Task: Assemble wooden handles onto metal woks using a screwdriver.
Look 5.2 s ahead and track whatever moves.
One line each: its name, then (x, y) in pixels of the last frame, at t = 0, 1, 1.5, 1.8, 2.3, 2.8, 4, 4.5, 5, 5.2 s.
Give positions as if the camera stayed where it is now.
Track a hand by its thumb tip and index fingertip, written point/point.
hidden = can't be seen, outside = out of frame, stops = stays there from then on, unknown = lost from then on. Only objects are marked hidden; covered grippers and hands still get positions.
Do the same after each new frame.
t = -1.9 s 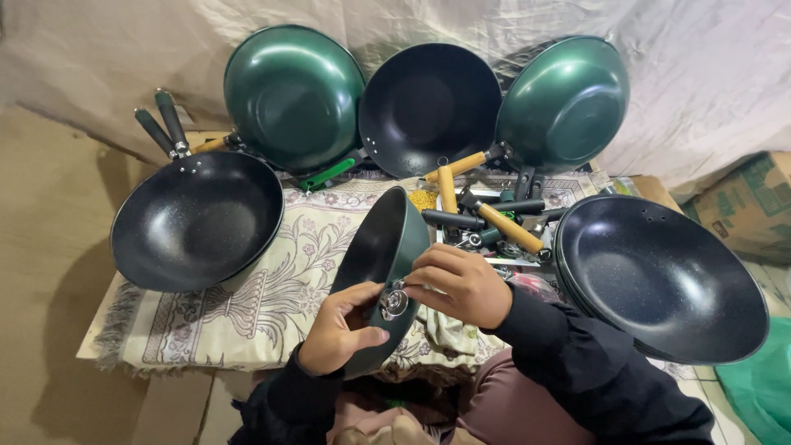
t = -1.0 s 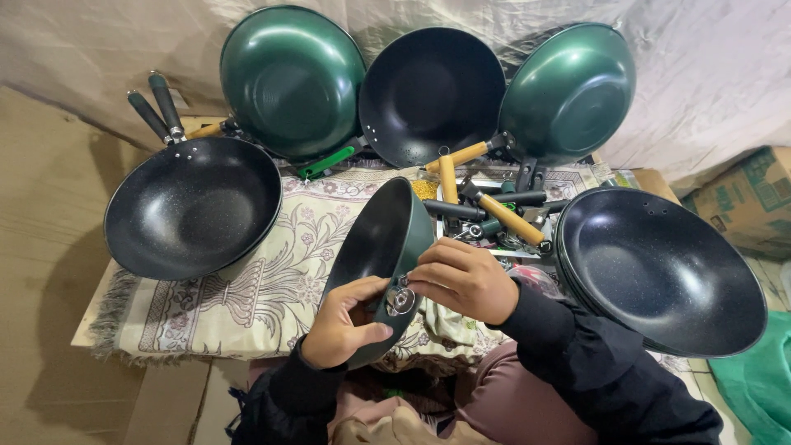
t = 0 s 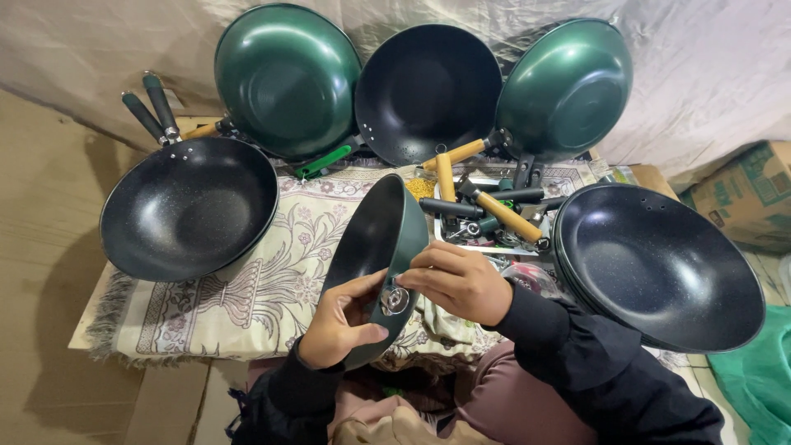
green wok with black interior and metal handle bracket: (374, 261) (377, 260) (376, 267) (380, 268) (378, 279) (373, 289) (392, 293) (389, 292) (379, 290) (379, 290)
left hand: (391, 333)/(395, 270) (401, 327)/(408, 272) (444, 315)/(449, 268) (456, 296)/(453, 272) (447, 247)/(464, 222) (428, 227)/(435, 209) (357, 212)/(357, 206) (354, 212)/(355, 207) (419, 208)/(425, 202) (459, 221)/(460, 220)
right hand: (408, 286)/(399, 276) (410, 278)/(414, 273) (439, 252)/(460, 255) (460, 245)/(477, 244) (460, 235)/(465, 234) (448, 241)/(457, 232) (452, 237)/(464, 235) (455, 236)/(466, 233) (482, 219)/(484, 215) (484, 224)/(484, 222)

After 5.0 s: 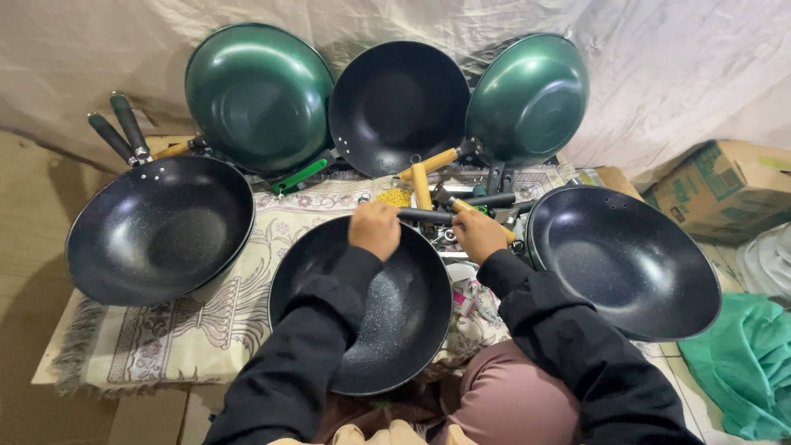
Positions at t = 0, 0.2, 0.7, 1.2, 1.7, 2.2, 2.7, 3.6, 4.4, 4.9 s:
left hand: (393, 220)/(398, 213) (432, 231)/(433, 229) (429, 246)/(434, 251) (443, 262)/(442, 260) (443, 260)/(442, 258) (453, 260)/(454, 262) (452, 250)/(454, 260) (424, 257)/(422, 247) (396, 281)/(380, 269) (378, 264)/(365, 272)
right hand: (454, 227)/(457, 223) (457, 231)/(457, 230) (463, 250)/(461, 250) (454, 258)/(455, 252) (467, 252)/(470, 256) (471, 252)/(473, 256) (467, 265)/(468, 265) (461, 244)/(466, 240) (375, 262)/(376, 249) (382, 309)/(375, 281)

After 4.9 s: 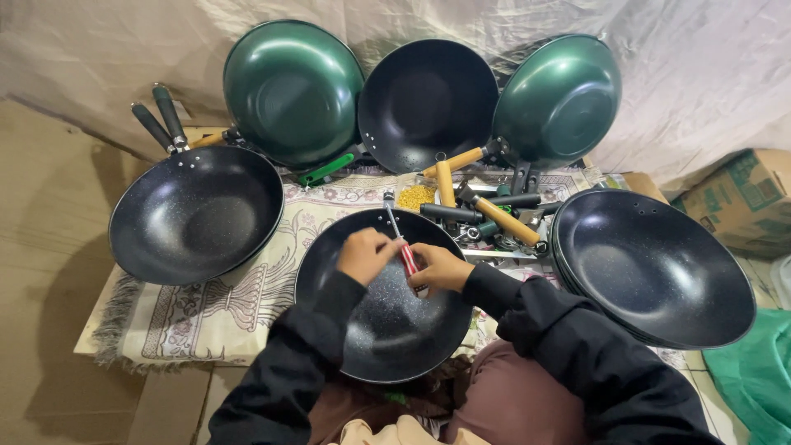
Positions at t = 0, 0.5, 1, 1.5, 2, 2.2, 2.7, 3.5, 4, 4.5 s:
green wok with black interior and metal handle bracket: (383, 295) (390, 294) (406, 298) (406, 294) (407, 292) (407, 293) (406, 292) stops
red and white striped screwdriver: (407, 253) (422, 245) (423, 237) (408, 250) (412, 248) (411, 248) (411, 248) (402, 251) stops
left hand: (404, 242)/(390, 250) (368, 220)/(377, 209) (369, 228)/(365, 222) (370, 221)/(363, 220) (371, 220)/(363, 219) (371, 220)/(362, 219) (370, 219)/(362, 218) (400, 257)/(413, 256) (411, 251)/(405, 251) (406, 246)/(406, 255)
right hand: (406, 286)/(399, 260) (431, 273)/(425, 252) (433, 256)/(432, 237) (410, 280)/(415, 266) (414, 268)/(421, 259) (413, 269)/(421, 260) (412, 268)/(421, 261) (405, 264)/(402, 263) (403, 280)/(412, 261) (407, 276)/(413, 251)

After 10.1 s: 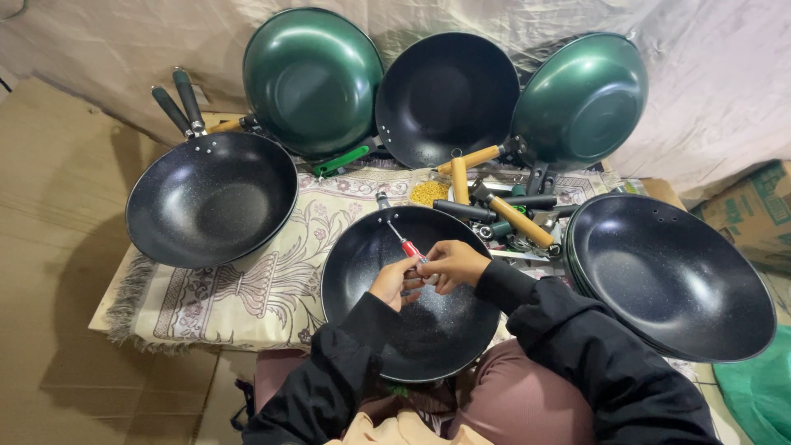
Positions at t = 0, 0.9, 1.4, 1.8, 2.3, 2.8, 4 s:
right hand: (417, 270)/(426, 265) (417, 271)/(428, 266) (419, 271)/(425, 261) (418, 267)/(423, 257) (417, 273)/(419, 250) (415, 278)/(412, 255) (414, 276)/(411, 253)

